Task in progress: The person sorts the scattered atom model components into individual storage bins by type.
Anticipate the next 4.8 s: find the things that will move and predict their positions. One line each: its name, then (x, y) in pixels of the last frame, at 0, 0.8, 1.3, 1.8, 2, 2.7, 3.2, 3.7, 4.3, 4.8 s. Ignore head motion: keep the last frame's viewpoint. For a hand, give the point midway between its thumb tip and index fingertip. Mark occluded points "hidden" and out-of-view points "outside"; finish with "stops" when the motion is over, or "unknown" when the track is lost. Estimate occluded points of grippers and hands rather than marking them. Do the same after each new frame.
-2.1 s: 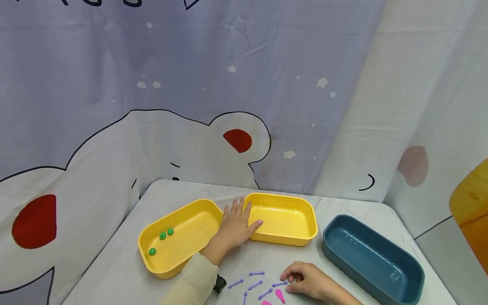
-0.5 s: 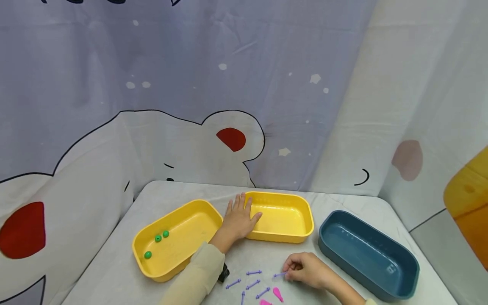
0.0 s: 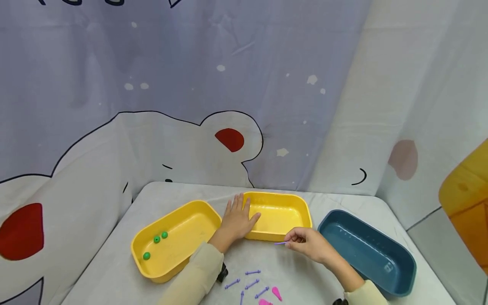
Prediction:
purple bond stick: (281, 242) (280, 210) (281, 205) (272, 210) stops
right hand: (281, 242) (280, 210) (280, 203) (280, 200) (279, 202) (271, 225) (263, 243) (258, 258) (255, 268) (255, 271)

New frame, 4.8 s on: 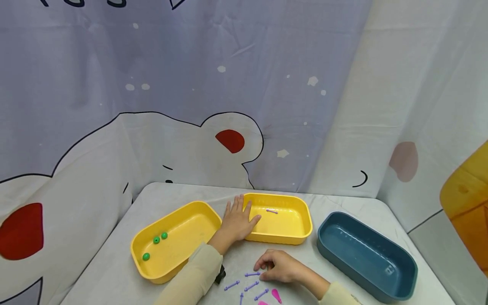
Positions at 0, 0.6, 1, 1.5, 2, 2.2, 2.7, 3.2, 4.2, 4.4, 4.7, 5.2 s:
purple bond stick: (252, 274) (253, 274) (257, 274) (258, 263) (264, 246) (268, 239) (275, 221) (278, 211) (275, 216) stops
right hand: (255, 272) (256, 272) (259, 269) (262, 260) (266, 244) (270, 237) (276, 220) (280, 210) (280, 205) (277, 207) (273, 213) (268, 231)

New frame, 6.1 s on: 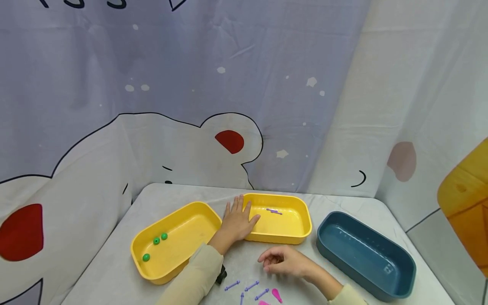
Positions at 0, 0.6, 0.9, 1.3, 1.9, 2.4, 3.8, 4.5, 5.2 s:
purple bond stick: (252, 286) (252, 286) (252, 286) (252, 286) (252, 284) (255, 279) (273, 233) (280, 217) (278, 211)
right hand: (259, 263) (256, 276) (255, 280) (254, 282) (254, 281) (257, 274) (274, 230) (280, 216) (279, 211)

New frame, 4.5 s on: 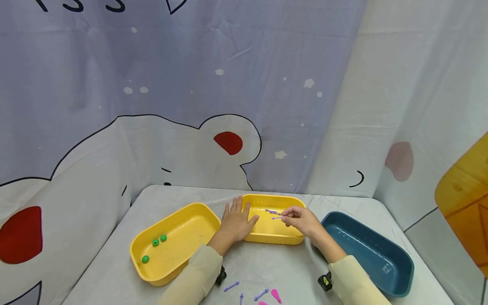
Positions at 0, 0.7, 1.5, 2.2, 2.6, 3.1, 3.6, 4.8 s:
right hand: (279, 216) (278, 212) (273, 214) (265, 236) (266, 250) (266, 269) (264, 283) (263, 284)

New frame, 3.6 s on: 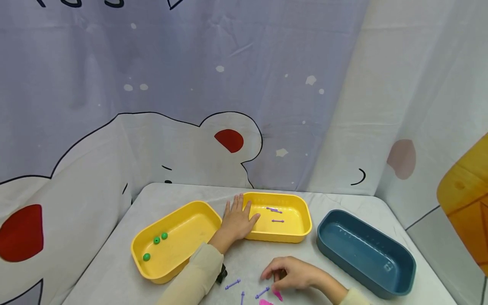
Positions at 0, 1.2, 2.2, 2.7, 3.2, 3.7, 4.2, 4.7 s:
purple bond stick: (262, 292) (262, 286) (268, 251) (271, 231) (269, 214) (271, 206) (271, 203) (262, 210)
right hand: (265, 282) (264, 282) (270, 248) (271, 228) (270, 213) (271, 205) (270, 202) (268, 201)

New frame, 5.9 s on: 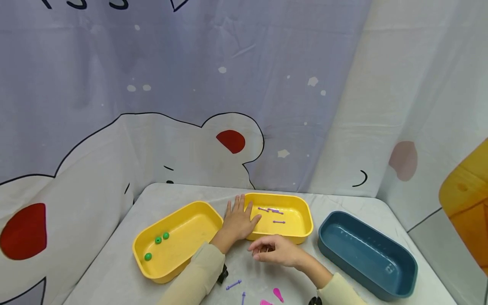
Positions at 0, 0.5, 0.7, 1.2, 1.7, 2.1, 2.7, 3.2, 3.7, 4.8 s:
purple bond stick: (233, 285) (233, 285) (233, 285) (233, 285) (234, 284) (237, 279) (249, 261) (260, 239) (270, 219) (265, 222)
right hand: (249, 252) (242, 266) (240, 270) (235, 279) (236, 281) (240, 275) (251, 258) (261, 237) (271, 219) (269, 205)

